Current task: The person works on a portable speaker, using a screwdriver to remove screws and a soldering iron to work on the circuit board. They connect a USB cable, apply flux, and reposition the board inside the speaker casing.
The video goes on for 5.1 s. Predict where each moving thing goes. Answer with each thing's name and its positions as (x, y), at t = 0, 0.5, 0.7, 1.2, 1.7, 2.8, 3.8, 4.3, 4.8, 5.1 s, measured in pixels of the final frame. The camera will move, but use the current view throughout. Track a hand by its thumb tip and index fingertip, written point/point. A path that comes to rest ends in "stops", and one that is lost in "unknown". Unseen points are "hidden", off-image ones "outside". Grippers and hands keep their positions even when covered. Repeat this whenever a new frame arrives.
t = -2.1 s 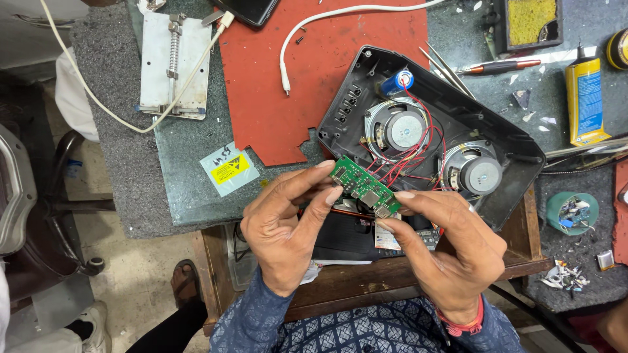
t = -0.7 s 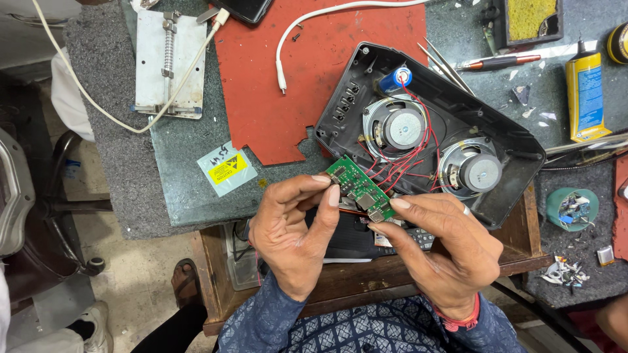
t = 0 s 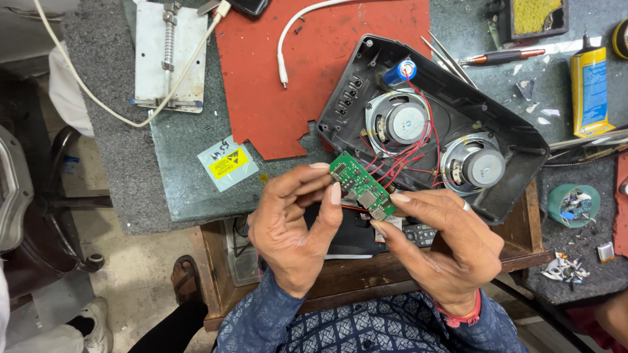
green circuit board: (362, 186) (362, 187) (361, 187) (358, 189) (354, 226) (331, 125) (352, 156) (396, 165) stops
black open speaker casing: (432, 134) (432, 134) (432, 134) (432, 134) (432, 134) (416, 136) (402, 91) stops
red alligator clip lead: hidden hidden hidden hidden hidden hidden hidden hidden (483, 213) (522, 154)
left hand: (336, 191)/(314, 169) (332, 190)/(315, 172) (332, 191)/(310, 174) (331, 197)/(314, 184) (341, 215)/(348, 190) (337, 152)/(337, 128) (361, 192)/(334, 138) (382, 204)/(377, 155) (374, 193)/(378, 162) (370, 193)/(371, 159)
right hand: (377, 221)/(404, 194) (377, 222)/(405, 196) (376, 224)/(404, 198) (373, 225)/(401, 198) (369, 264)/(396, 228) (501, 176)/(521, 161) (464, 236)/(439, 201) (478, 268)/(469, 252) (461, 228)/(466, 204) (460, 188)/(489, 143)

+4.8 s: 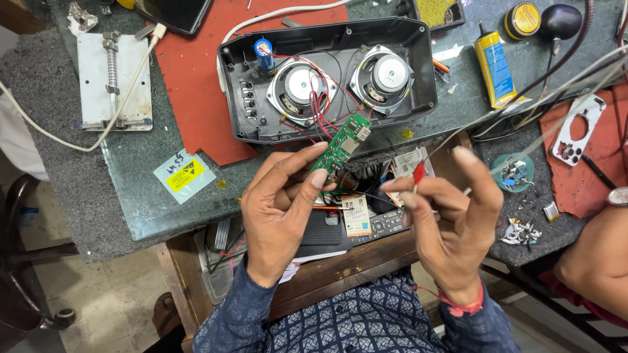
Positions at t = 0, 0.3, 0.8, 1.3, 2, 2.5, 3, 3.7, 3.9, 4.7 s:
green circuit board: (341, 147) (341, 149) (334, 154) (336, 148) (292, 140) (270, 136) (275, 137) stops
red alligator clip lead: (418, 175) (434, 115) (398, 111) (402, 108) (412, 139) (323, 173) (307, 165) (309, 163) (308, 163) (310, 157)
left hand: (322, 173)/(322, 145) (320, 175)/(315, 144) (300, 172)/(287, 135) (321, 184)/(296, 147) (297, 169)/(292, 142) (272, 157)/(274, 129) (273, 156)/(279, 128) (279, 156)/(285, 131) (280, 157)/(284, 130) (273, 157)/(281, 131)
right hand: (403, 192)/(402, 169) (393, 154)/(406, 109) (361, 154)/(367, 119) (361, 151)/(372, 115) (369, 160)/(368, 136) (329, 179)/(323, 151) (316, 173)/(320, 156) (318, 160)/(318, 152) (319, 158)/(318, 152) (323, 179)/(332, 159)

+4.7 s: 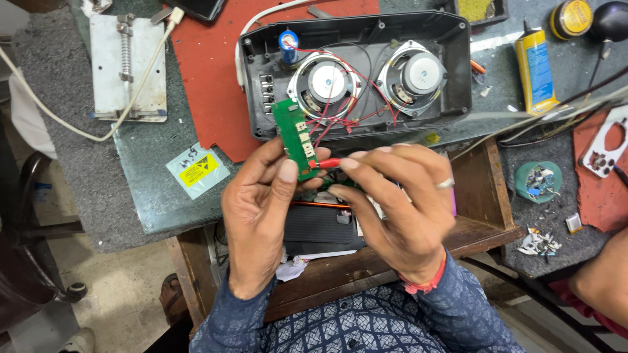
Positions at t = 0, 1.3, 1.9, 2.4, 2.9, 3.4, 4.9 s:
green circuit board: (296, 139) (354, 155) (371, 152) (370, 152) (370, 147) (342, 143) (375, 142)
red alligator clip lead: (330, 164) hidden hidden hidden hidden (356, 153) hidden
thin white USB cable: hidden (526, 202) (519, 190) (500, 201) (519, 179) stops
left hand: (291, 162)/(300, 133) (365, 196)/(343, 133) (373, 185)/(356, 137) (374, 182)/(358, 135) (369, 182)/(359, 129) (342, 174)/(332, 129) (385, 179)/(363, 123)
right hand: (342, 187)/(354, 169) (427, 218)/(429, 204) (427, 197)/(430, 190) (390, 209)/(400, 183) (406, 173)/(409, 162) (389, 167)/(399, 163) (408, 163)/(419, 153)

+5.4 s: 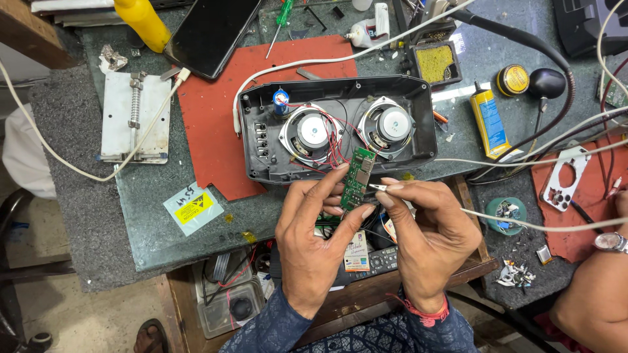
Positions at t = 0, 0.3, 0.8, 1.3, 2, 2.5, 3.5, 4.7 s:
thin white USB cable: (486, 217) (489, 222) (491, 222) (472, 180) (464, 187) (452, 167) (450, 138) (449, 138)
left hand: (368, 211)/(344, 165) (370, 212)/(345, 165) (370, 212)/(348, 168) (364, 215)/(343, 166) (344, 225)/(341, 185) (351, 221)/(347, 179) (360, 210)/(344, 134) (359, 213)/(344, 138)
right hand: (383, 197)/(396, 188) (385, 192)/(396, 183) (379, 188)/(390, 175) (390, 200)/(408, 165) (355, 220)/(367, 208) (367, 208)/(369, 202) (374, 182)/(375, 178) (376, 188)/(374, 184)

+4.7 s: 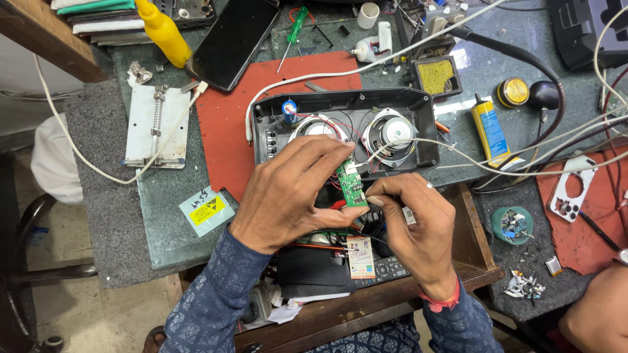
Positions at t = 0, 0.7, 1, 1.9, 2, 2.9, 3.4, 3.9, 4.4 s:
green circuit board: (351, 182) (349, 186) (345, 194) (343, 193) stops
thin white USB cable: (446, 146) (496, 184) (484, 176) (449, 155) (450, 154) (446, 148) stops
yellow needle-tip bottle: (165, 35) (165, 35) (157, 30) (444, 214) (435, 218) (422, 212) stops
left hand: (362, 217)/(348, 146) (357, 213)/(349, 144) (353, 214)/(347, 165) (347, 220)/(351, 163) (346, 222)/(352, 163) (344, 222)/(344, 160) stops
right hand: (379, 194)/(376, 190) (278, 77)/(280, 31) (155, 61)/outside (427, 221)/(451, 187) (428, 229)/(445, 198) (414, 223)/(420, 192) (429, 216)/(419, 188) (435, 216)/(419, 189) (434, 218)/(419, 188)

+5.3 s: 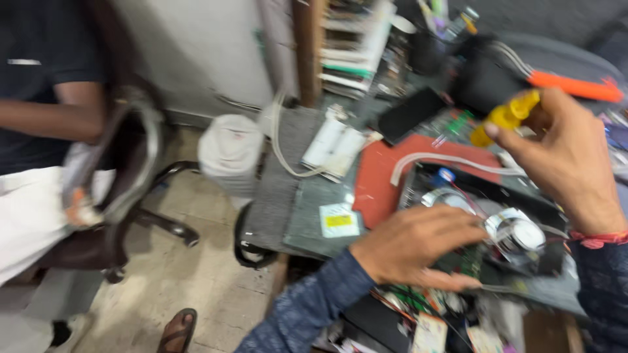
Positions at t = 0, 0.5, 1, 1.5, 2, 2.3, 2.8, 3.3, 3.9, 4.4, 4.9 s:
green circuit board: (472, 260) (458, 252) (463, 254) (463, 251) (465, 249) (465, 249) (461, 255) (454, 258) (456, 263) (453, 262) (455, 267)
red alligator clip lead: hidden hidden hidden hidden hidden hidden (439, 264) (437, 272) (436, 275) stops
thin white USB cable: (549, 230) (498, 215) (541, 226) (502, 217) (505, 218) (492, 220) (526, 236) (566, 255) (570, 259) (566, 256) (564, 256)
yellow needle-tip bottle: (505, 118) (488, 118) (477, 131) (477, 131) (477, 131) (477, 131) (477, 131) (477, 131) (477, 131) (477, 131) hidden
left hand: (472, 285)/(480, 232) (461, 282)/(464, 215) (466, 287)/(466, 216) (464, 290)/(463, 227) (461, 288)/(463, 221) (459, 286)/(466, 223) (461, 288)/(470, 221) (463, 299)/(468, 232) (459, 301)/(465, 234) (461, 305)/(467, 238) (458, 311)/(466, 240)
right hand: (491, 127)/(514, 107) (483, 126)/(503, 114) (526, 164)/(539, 153) (461, 207)/(467, 194) (489, 252)/(491, 248) (481, 251)/(482, 243) (479, 278)/(479, 261) (475, 288)/(478, 276) (473, 297)/(476, 281) (472, 295)/(476, 279) (475, 300)/(475, 281)

